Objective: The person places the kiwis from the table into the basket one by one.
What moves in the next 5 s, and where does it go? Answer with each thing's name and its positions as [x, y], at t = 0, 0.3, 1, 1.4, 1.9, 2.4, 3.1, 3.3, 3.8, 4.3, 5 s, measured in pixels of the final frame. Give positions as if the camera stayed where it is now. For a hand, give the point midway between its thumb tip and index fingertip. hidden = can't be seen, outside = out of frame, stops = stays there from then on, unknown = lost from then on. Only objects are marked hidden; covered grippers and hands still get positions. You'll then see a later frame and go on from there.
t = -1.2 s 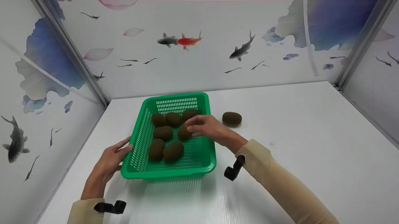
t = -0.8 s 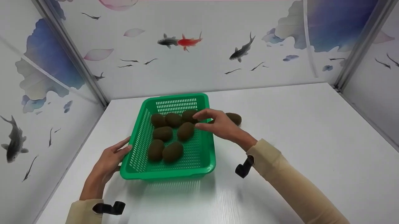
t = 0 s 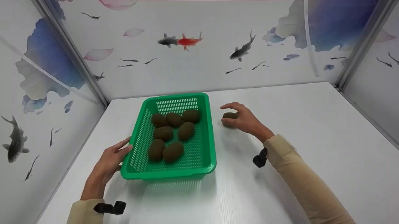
brown kiwi: [231, 119] [231, 119] [231, 119] [231, 120] [231, 121] [230, 118] [231, 111] [227, 110] [214, 113] [203, 121] [188, 136]
right hand: [223, 115] [230, 112] [234, 118] [232, 120] [234, 121] [232, 119] [232, 112] [230, 111] [217, 115] [206, 122] [191, 137]

